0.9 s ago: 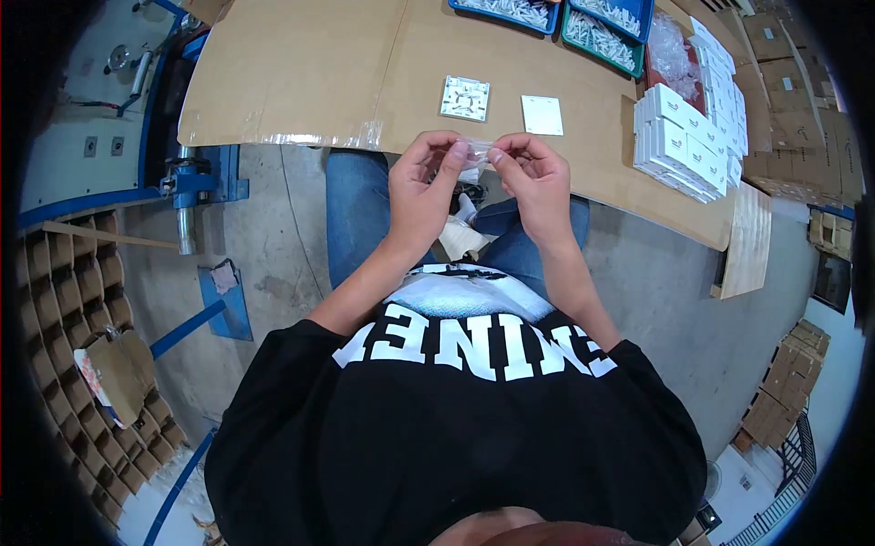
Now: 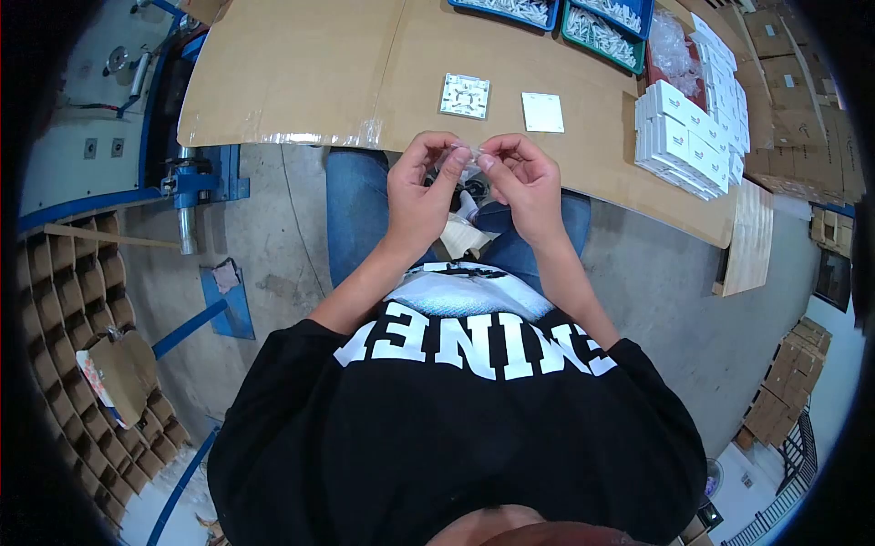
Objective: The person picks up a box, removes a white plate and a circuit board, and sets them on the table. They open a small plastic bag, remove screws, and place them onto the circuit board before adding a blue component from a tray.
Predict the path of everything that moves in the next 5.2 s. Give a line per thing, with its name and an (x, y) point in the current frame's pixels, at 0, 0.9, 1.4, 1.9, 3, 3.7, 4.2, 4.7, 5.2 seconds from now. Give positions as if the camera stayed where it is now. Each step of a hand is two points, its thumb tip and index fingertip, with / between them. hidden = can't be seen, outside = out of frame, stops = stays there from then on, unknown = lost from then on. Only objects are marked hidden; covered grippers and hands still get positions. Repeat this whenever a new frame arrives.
small clear plastic bag of screws: (472, 158) (469, 154) (470, 157) (473, 151) (468, 145) (475, 164) (475, 156) (467, 158) (466, 96)
left hand: (466, 156)/(460, 145) (462, 153)/(461, 148) (467, 158)/(465, 148) (469, 157)/(471, 150) (426, 126)/(460, 142) (458, 162)/(463, 151) (455, 167)/(461, 149) (462, 167)/(463, 154) (460, 95)/(460, 90)
right hand: (483, 160)/(483, 152) (478, 162)/(479, 149) (478, 161)/(479, 153) (483, 159)/(483, 152) (493, 157)/(491, 154) (495, 171)/(491, 156) (487, 175)/(482, 145) (484, 164)/(476, 155) (479, 97)/(478, 91)

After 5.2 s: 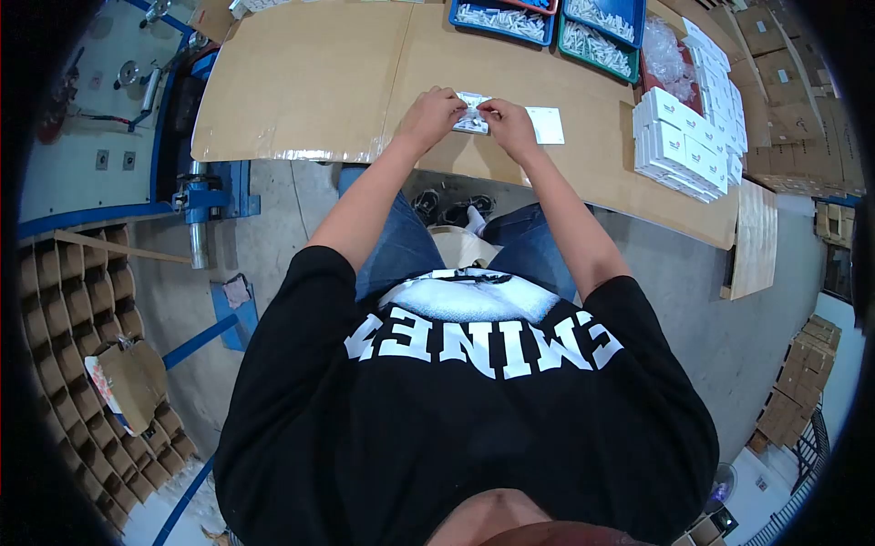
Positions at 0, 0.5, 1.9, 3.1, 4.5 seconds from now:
square white circuit board: (470, 113) (463, 113) (451, 59) (452, 86) (448, 103)
small blue component: hidden hidden hidden (484, 86) (452, 102)
left hand: (464, 111)/(464, 106) (463, 132)/(459, 116) (469, 126)/(448, 81) (468, 135)/(449, 87) (467, 138)/(450, 91)
right hand: (482, 113)/(481, 107) (480, 122)/(481, 118) outside (484, 95)/(486, 77) (464, 109)/(463, 93)

